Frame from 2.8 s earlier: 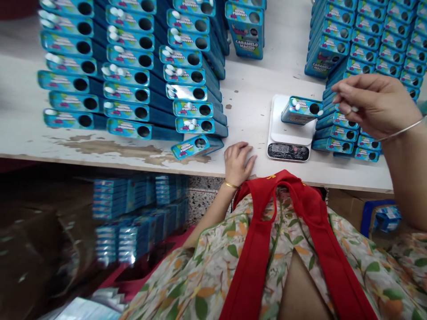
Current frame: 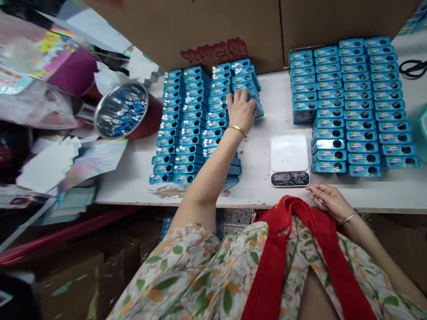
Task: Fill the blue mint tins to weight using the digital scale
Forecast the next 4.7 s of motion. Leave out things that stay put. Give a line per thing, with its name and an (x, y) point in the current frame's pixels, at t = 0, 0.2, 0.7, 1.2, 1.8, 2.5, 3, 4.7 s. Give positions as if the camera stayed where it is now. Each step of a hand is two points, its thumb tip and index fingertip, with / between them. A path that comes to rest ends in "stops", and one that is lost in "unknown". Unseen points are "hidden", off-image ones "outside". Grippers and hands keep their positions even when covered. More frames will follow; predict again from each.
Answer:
blue mint tin: (254, 104) (284, 130) (284, 145) stops
left hand: (260, 110)/(259, 110) (282, 131)/(282, 129) (287, 123)/(284, 129) (264, 131)/(260, 135) (243, 178)/(244, 171) (248, 189)/(250, 180) (252, 190)/(253, 184) unknown
right hand: (310, 187)/(305, 189) (313, 188)/(311, 185) (306, 185)/(307, 174) (294, 188)/(299, 182) (277, 146)/(278, 146) (263, 148)/(261, 140) (263, 139)/(273, 139) unknown

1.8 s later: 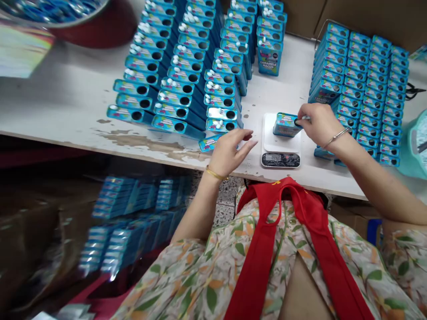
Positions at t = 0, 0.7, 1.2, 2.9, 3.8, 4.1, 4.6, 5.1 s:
small white mints: hidden hidden hidden hidden (386, 120) (316, 118) (308, 115) (316, 133)
left hand: (257, 142)/(255, 136) (262, 154)/(261, 147) (258, 158)/(258, 153) unknown
right hand: (296, 120)/(296, 120) (294, 114)/(291, 106) (297, 104)/(304, 108) unknown

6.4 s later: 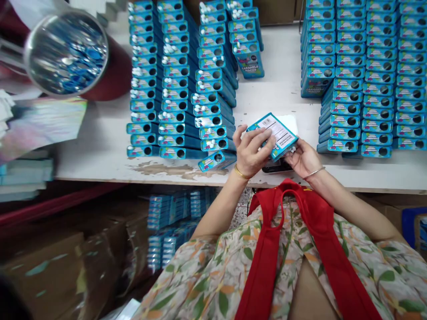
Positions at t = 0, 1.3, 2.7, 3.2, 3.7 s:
blue mint tin: (274, 136) (274, 129) (320, 88) stops
blue mint tin: (248, 60) (248, 60) (248, 60) (255, 59) (284, 124)
left hand: (271, 143)/(274, 137) (253, 128)/(243, 111) (315, 98)/(319, 82) (260, 58)/(258, 50) (283, 118)/(284, 117)
right hand: (292, 130)/(289, 137) (302, 160)/(301, 160) (301, 158)/(294, 164) (299, 159)/(294, 161) (303, 169)/(300, 166)

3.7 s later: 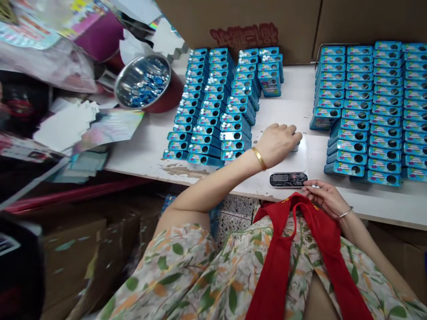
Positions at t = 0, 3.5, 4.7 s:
left hand: (292, 140)/(294, 139) (266, 173)/(266, 175) (286, 165)/(282, 145)
right hand: (307, 187)/(305, 184) (387, 111)/(386, 114) (319, 190)/(316, 190)

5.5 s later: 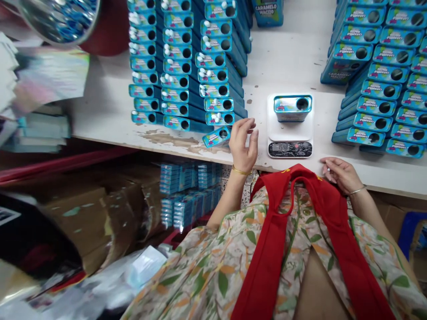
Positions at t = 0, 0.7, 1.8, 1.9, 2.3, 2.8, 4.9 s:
blue mint tin: (292, 108) (326, 91) (341, 77) stops
blue mint tin: (268, 11) (268, 11) (289, 27) (297, 75) (297, 105) (292, 104) (292, 104)
small white mints: hidden hidden hidden hidden hidden (330, 134) (412, 58)
left hand: (256, 132)/(256, 122) (321, 101)/(328, 80) (287, 32)/(287, 31) (293, 68)/(294, 64) (299, 107)/(297, 88) (261, 150)/(261, 146) (262, 150)/(262, 147)
right hand: (326, 162)/(321, 162) (325, 163)/(319, 164) (325, 165)/(321, 165) (325, 166)/(321, 165) (325, 164)/(323, 163) (315, 136)/(322, 140) (402, 60)/(397, 60)

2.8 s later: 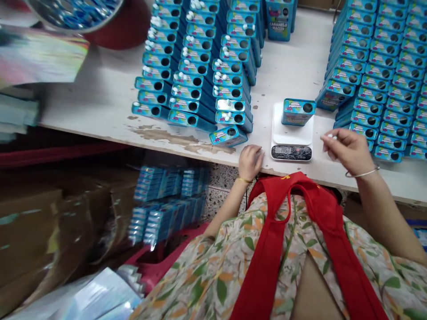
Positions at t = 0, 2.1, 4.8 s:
small white mints: (332, 137) (391, 84) hidden
right hand: (320, 137)/(323, 142) (384, 84)/(380, 84) unknown

